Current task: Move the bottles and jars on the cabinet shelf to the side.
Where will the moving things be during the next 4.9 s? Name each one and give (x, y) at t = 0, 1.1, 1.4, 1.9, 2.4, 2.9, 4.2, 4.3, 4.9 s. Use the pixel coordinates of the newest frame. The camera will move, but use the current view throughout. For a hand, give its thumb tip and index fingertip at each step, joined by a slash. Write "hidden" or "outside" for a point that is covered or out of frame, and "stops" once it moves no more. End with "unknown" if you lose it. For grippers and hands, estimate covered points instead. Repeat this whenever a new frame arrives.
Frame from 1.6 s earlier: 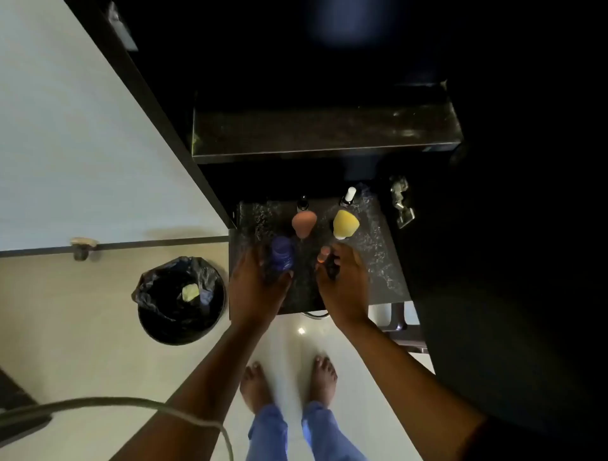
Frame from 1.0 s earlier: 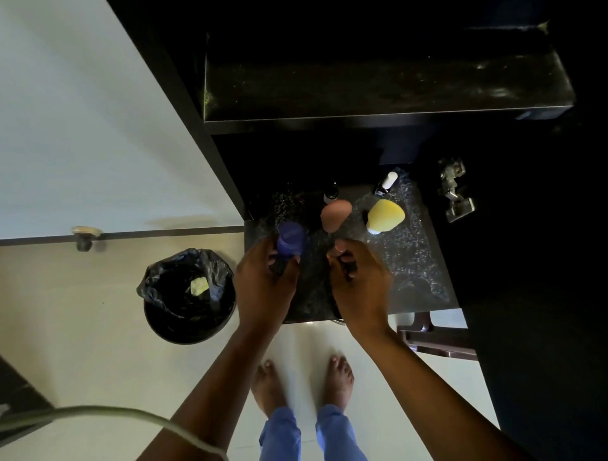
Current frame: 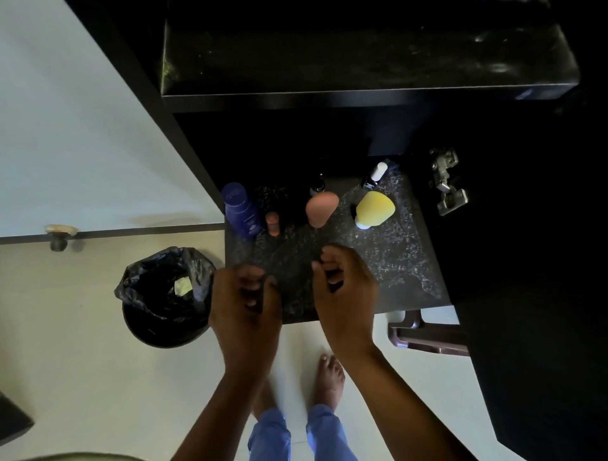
peach-pink cosmetic tube: (321, 208) (321, 218) (284, 248) (251, 254) (249, 260) stops
yellow cosmetic tube: (374, 209) (371, 217) (323, 235) (283, 249) stops
small dark dropper bottle: (318, 184) (318, 184) (318, 184) (318, 184) (318, 184) hidden (312, 285) (296, 292) (263, 292)
dark nail polish bottle with white cap: (376, 176) (376, 176) (376, 176) (376, 176) (376, 176) (376, 176) (349, 263) (334, 271) (293, 281)
left hand: (268, 281)/(257, 275) (322, 226)/(324, 205) (289, 257)/(280, 235) (257, 261)/(246, 237) (248, 267)/(207, 242) (363, 190)/(345, 158) (306, 297)/(322, 283) (289, 303)/(302, 290) (259, 299)/(266, 295)
right hand: (319, 263)/(323, 250) (357, 230)/(370, 224) (312, 250)/(327, 242) (276, 259)/(289, 240) (317, 276)/(316, 240) (358, 192)/(397, 171) (345, 271)/(349, 257) (330, 278)/(335, 262) (293, 287)/(293, 270)

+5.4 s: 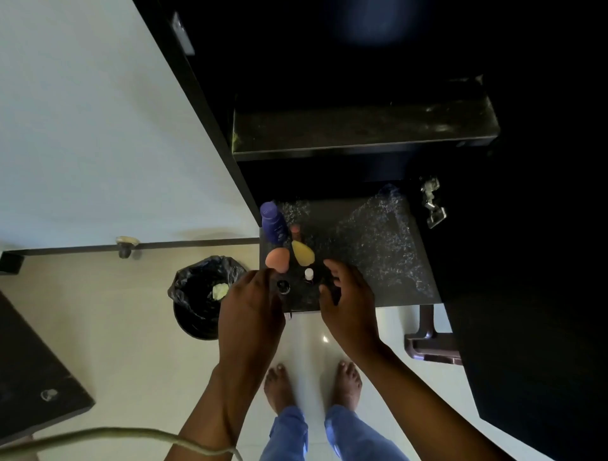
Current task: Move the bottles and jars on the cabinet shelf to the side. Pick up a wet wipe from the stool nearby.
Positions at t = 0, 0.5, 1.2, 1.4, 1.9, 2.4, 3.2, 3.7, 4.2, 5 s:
folded white wet wipe: hidden hidden hidden (600, 282) (600, 282) (600, 282) outside outside hidden (440, 442)
left hand: (268, 307)/(277, 290) (319, 325)/(308, 281) unknown
right hand: (323, 287)/(326, 261) (373, 290)/(379, 235) unknown

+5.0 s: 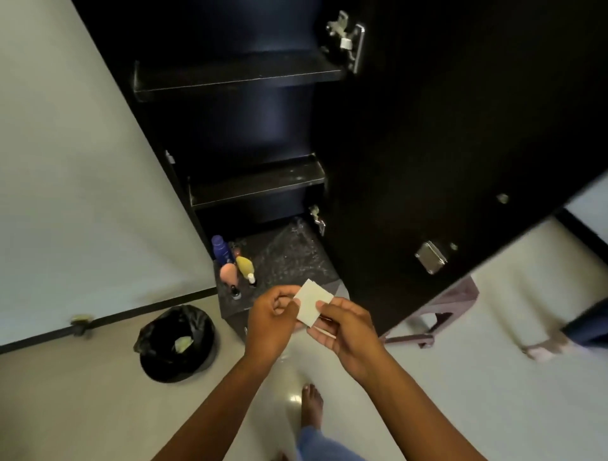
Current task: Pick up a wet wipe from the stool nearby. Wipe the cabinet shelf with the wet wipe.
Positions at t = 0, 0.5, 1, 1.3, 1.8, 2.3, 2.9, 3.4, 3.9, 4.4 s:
folded white wet wipe: (312, 302) (305, 259) (290, 226) (291, 245) (299, 239) (294, 235) (299, 228) (299, 227) (267, 237) (291, 232)
left hand: (293, 299)/(299, 290) (303, 281)/(294, 267) (298, 279)/(274, 248) (299, 283)/(275, 250) (298, 284)/(275, 251) (299, 283)/(277, 251) (299, 282)/(276, 249) (298, 282)/(275, 249) (300, 309)/(285, 276) (302, 330)/(285, 298)
right hand: (317, 305)/(316, 302) (309, 260)/(310, 256) (295, 225)/(294, 221) (303, 256)/(293, 245) (297, 252)/(295, 241) (286, 239)/(290, 241) (293, 236)/(295, 230) (297, 236)/(296, 232) (271, 249)/(263, 242) (289, 246)/(287, 239)

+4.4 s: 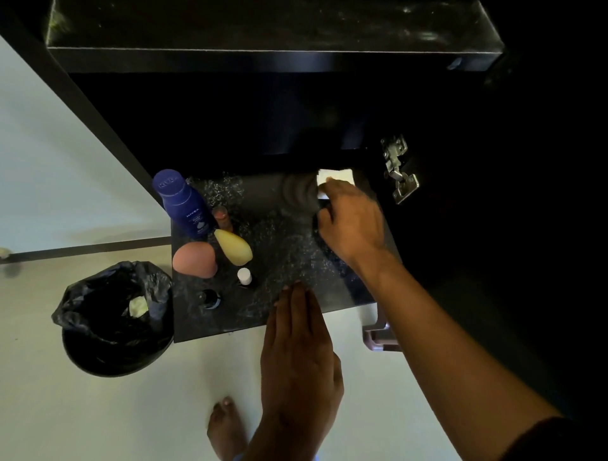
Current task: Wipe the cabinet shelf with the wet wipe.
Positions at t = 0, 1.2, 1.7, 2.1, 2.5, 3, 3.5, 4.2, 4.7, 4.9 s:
folded white wet wipe: (335, 183) (323, 194) (322, 220) (312, 186) (364, 195) (360, 186) (392, 261) (396, 274) (331, 277) (347, 289)
left hand: (332, 385)/(306, 312) (327, 382)/(303, 310) (330, 383)/(302, 310) (332, 376)/(305, 304) (333, 376)/(305, 302) (330, 370)/(304, 298) (339, 364)/(310, 299) (324, 352)/(298, 285) (304, 380)/(285, 307) (298, 387)/(280, 309)
right hand: (326, 211)/(324, 196) (309, 218)/(313, 190) (308, 253)/(312, 218) (295, 215)/(303, 182) (332, 219)/(358, 191) (323, 210)/(353, 182) (355, 295)/(382, 255) (364, 310)/(388, 273) (304, 322)/(319, 275) (322, 334)/(339, 286)

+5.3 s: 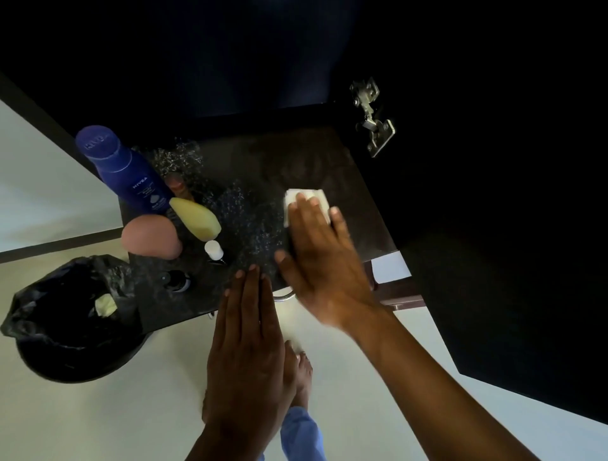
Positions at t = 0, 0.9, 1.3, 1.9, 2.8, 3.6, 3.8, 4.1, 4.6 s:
folded white wet wipe: (306, 206) (336, 179) (235, 168) (268, 175) (294, 213) (310, 262) (321, 231) (317, 258) (357, 198)
left hand: (285, 357)/(258, 283) (292, 359)/(254, 287) (287, 354)/(246, 291) (280, 353)/(244, 294) (274, 352)/(243, 294) (276, 350)/(239, 296) (279, 348)/(240, 293) (288, 345)/(252, 293) (306, 334)/(278, 276)
right hand: (282, 249)/(298, 206) (321, 216)/(333, 178) (235, 214)/(234, 171) (257, 219)/(265, 175) (285, 259)/(291, 213) (307, 311)/(304, 262) (304, 273)/(308, 233) (300, 308)/(309, 256) (331, 236)/(351, 198)

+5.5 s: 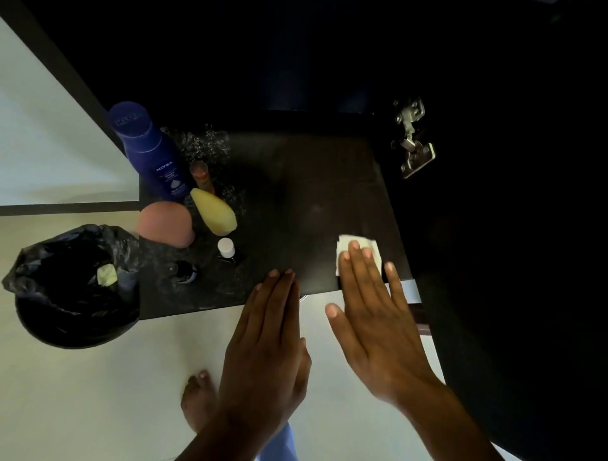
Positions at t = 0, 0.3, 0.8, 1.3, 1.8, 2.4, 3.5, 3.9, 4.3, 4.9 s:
peach-pink cosmetic tube: (165, 224) (165, 224) (165, 224) (165, 224) (165, 224) (165, 224) (165, 224) (165, 224) (165, 224) (178, 224)
yellow cosmetic tube: (214, 212) (214, 212) (214, 212) (214, 212) (214, 212) (214, 212) (214, 212) (214, 212) (214, 212) (229, 207)
small dark dropper bottle: (183, 272) (183, 272) (183, 272) (183, 272) (183, 272) (196, 279) (327, 140) (320, 142) stops
dark nail polish bottle with white cap: (227, 251) (227, 251) (227, 251) (227, 251) (227, 251) (234, 251) (367, 141) (362, 140) stops
folded white wet wipe: (358, 255) (341, 214) (266, 141) (275, 260) (257, 257) stops
left hand: (303, 352)/(286, 287) (308, 352)/(288, 285) (282, 362)/(264, 299) (266, 354)/(246, 306) (182, 320)/(170, 301) (206, 288)/(185, 272) (328, 150)/(310, 120) (311, 195)/(317, 164) (172, 251)/(122, 221) (190, 240)/(164, 219)
right hand: (332, 303)/(345, 257) (318, 256)/(328, 212) (257, 185)/(256, 139) (259, 318)/(262, 263) (252, 276)/(265, 247) (229, 256)/(239, 240) (362, 153)/(389, 118) (333, 186)/(354, 157) (203, 235)/(228, 190) (216, 224)/(237, 192)

